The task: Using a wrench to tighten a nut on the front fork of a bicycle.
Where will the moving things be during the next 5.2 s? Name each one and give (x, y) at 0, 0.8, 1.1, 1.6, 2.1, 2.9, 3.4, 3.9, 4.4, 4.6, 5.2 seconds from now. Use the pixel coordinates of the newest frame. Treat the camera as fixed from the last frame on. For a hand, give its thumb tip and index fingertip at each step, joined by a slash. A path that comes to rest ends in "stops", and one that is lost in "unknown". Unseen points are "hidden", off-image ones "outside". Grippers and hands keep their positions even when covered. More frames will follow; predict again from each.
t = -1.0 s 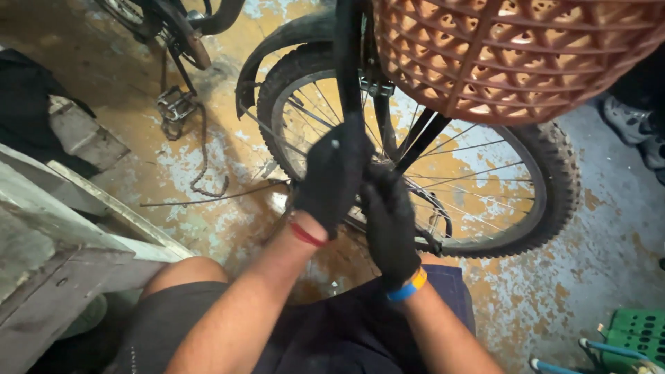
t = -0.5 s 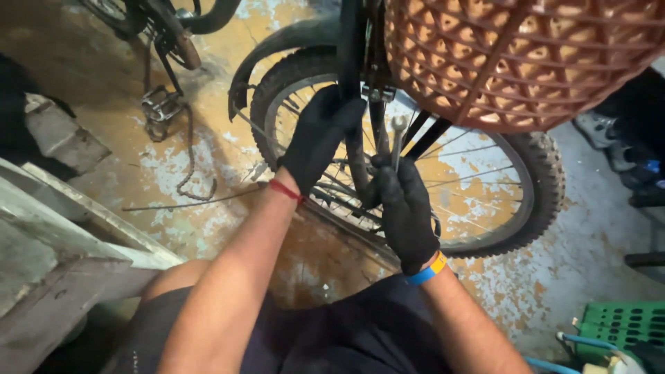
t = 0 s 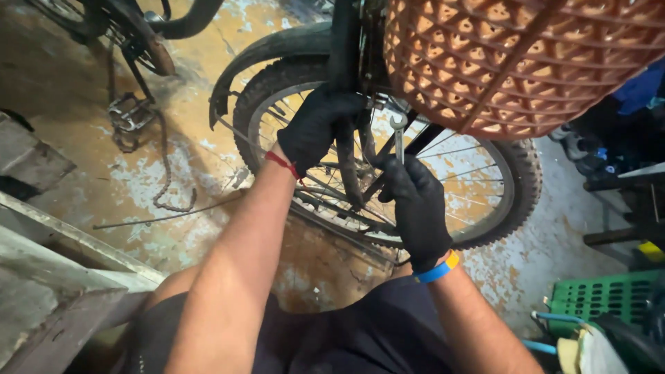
small silver open-end wrench: (399, 143) (394, 124) (391, 126) (396, 126) (396, 128) (399, 121) (400, 119) (399, 114) (384, 128) (376, 125) (379, 114)
left hand: (362, 100)/(364, 86) (360, 95)/(362, 90) (362, 97)/(365, 89) (366, 92)/(367, 99) (376, 99)/(377, 94) (364, 100)/(363, 84) (362, 99)/(359, 89) stops
right hand: (390, 159)/(379, 162) (346, 121)/(348, 114) (353, 120)/(356, 106) (353, 128)/(357, 98) (358, 120)/(367, 112) (347, 136)/(357, 125) (351, 124)/(362, 120) (342, 125)/(353, 119) (382, 140)/(385, 129) (378, 142)/(385, 124) (375, 121)/(395, 106)

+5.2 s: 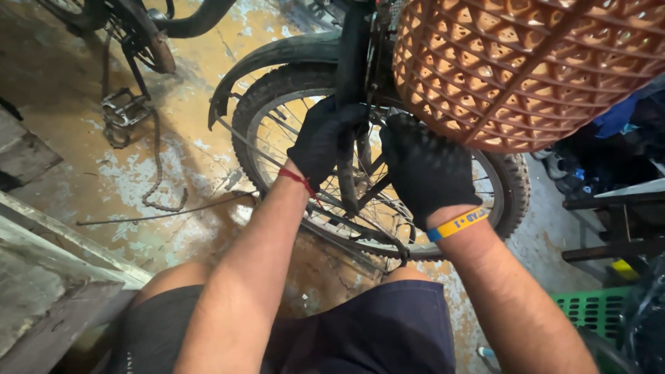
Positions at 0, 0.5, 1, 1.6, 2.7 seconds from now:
small silver open-end wrench: (382, 124) (382, 117) (378, 138) (379, 120) hidden
right hand: (379, 130)/(398, 117) (384, 120)/(399, 110) (377, 154)/(384, 141) (383, 134)/(398, 123) (387, 125)/(393, 117)

